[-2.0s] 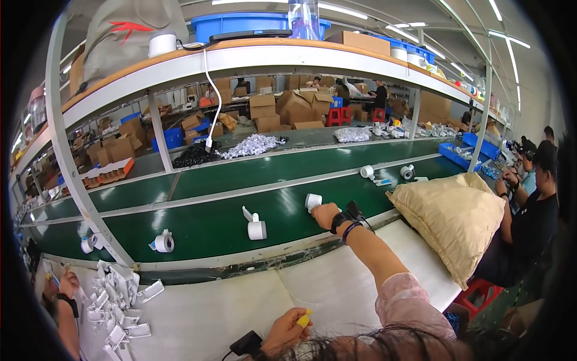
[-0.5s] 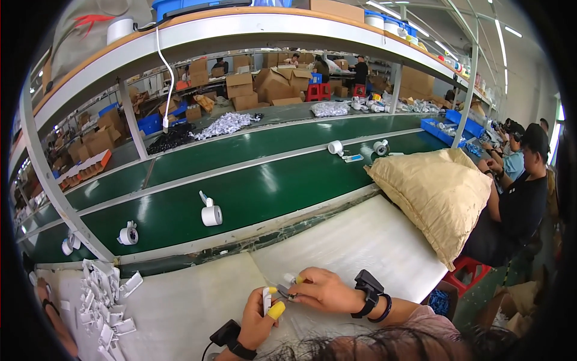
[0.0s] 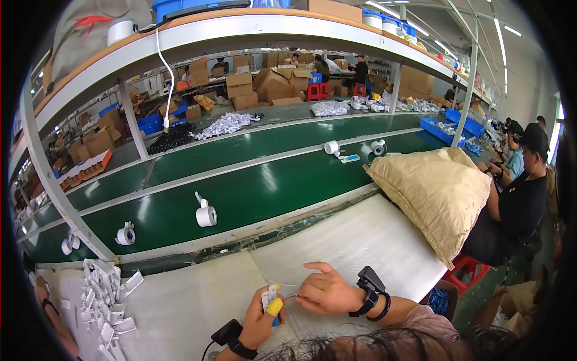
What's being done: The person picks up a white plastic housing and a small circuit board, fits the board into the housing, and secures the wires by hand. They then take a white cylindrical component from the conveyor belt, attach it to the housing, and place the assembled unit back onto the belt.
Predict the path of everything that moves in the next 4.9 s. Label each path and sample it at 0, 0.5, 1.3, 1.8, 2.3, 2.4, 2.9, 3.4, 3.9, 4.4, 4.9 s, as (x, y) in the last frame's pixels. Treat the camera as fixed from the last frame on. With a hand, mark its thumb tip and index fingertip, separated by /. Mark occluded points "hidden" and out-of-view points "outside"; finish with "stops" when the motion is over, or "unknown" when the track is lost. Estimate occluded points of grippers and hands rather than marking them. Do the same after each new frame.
white cylindrical component: (296, 295) (307, 305) hidden hidden hidden hidden hidden hidden hidden hidden hidden
right hand: (300, 299)/(304, 295) (299, 298)/(299, 292) (298, 301)/(296, 297) (296, 303)/(294, 299) (295, 304)/(293, 298) (295, 304)/(293, 298) (295, 303)/(292, 298) (294, 303)/(291, 298) (294, 303)/(291, 298) (295, 304)/(291, 299) (299, 300)/(297, 295)

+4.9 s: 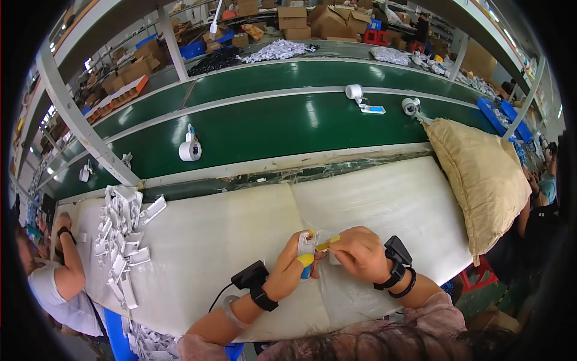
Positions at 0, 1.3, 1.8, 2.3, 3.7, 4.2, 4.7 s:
white plastic housing with blue battery: (307, 251) (304, 258) (299, 255) (300, 253) (301, 255) (321, 256) (319, 258)
white cylindrical component: hidden hidden hidden hidden (323, 260) (350, 262) (349, 264)
left hand: (307, 256)/(312, 234) (318, 263)/(325, 241) (318, 265)/(321, 237) (325, 264)/(322, 237) (322, 249)/(321, 238) (317, 251)/(315, 247) (317, 255)/(311, 251)
right hand: (333, 252)/(334, 247) (331, 259)/(330, 254) (328, 260)/(328, 254) (330, 259)/(328, 254) (327, 256)/(327, 245) (322, 261)/(322, 230) (320, 264)/(320, 238)

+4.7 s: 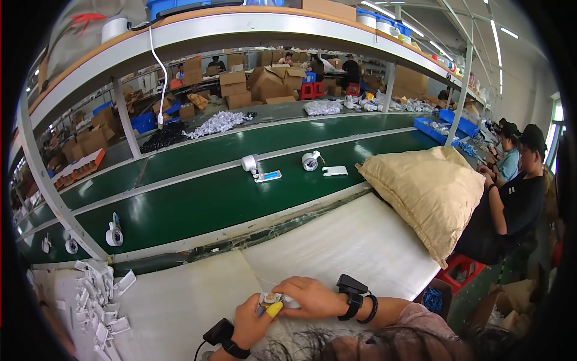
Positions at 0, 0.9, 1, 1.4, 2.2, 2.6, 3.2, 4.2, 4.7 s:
white plastic housing with blue battery: (268, 302) (203, 290) (199, 270) (141, 216) stops
white cylindrical component: (291, 301) (225, 279) (221, 261) (158, 217) stops
white plastic housing with blue battery: (268, 176) (268, 176) (268, 176) (245, 182) (239, 218) (246, 323) (262, 311) (250, 304) (243, 310)
white cylindrical component: (249, 163) (249, 163) (249, 163) (249, 163) (243, 204) (269, 261) (279, 273) hidden hidden
left hand: (278, 305)/(272, 303) (269, 290)/(262, 277) (272, 292)/(265, 277) (283, 298)/(283, 287) (273, 294)/(263, 279) (274, 294)/(266, 280) (285, 308)/(282, 290) (267, 299)/(267, 286) (265, 301)/(268, 288)
right hand: (282, 312)/(276, 290) (268, 258)/(271, 240) (256, 243)/(261, 228) (249, 195)/(249, 182) (248, 198)/(246, 200) (275, 297)/(263, 288) (290, 291)/(281, 287) (292, 295)/(293, 292) (285, 301)/(285, 297)

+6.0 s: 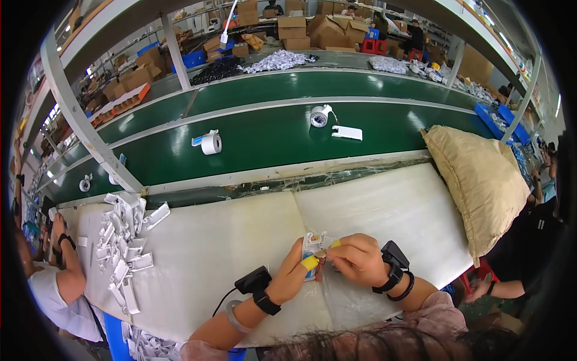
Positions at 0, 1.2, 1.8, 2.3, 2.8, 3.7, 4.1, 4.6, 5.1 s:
white plastic housing with blue battery: (312, 255) (317, 256) (316, 255) (315, 255) (316, 254) (308, 251) (296, 244) stops
left hand: (313, 259)/(319, 242) (318, 263)/(323, 250) (318, 263)/(323, 245) (320, 263)/(321, 243) (319, 257)/(322, 247) (317, 254)/(314, 249) (306, 246)/(301, 242) stops
right hand: (333, 258)/(332, 253) (334, 258)/(333, 254) (333, 258)/(333, 253) (332, 259)/(332, 254) (332, 257)/(332, 253) (323, 259)/(324, 252) (316, 273)/(316, 245) stops

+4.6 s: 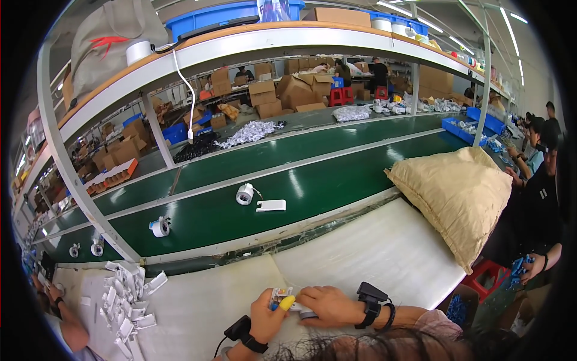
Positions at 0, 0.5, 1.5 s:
white plastic housing with blue battery: (279, 298) (278, 295) (300, 305)
left hand: (290, 300)/(284, 295) (289, 298)/(284, 294) (311, 313)/(303, 292)
right hand: (304, 321)/(297, 300) (301, 320)/(297, 298) (314, 307)/(306, 302)

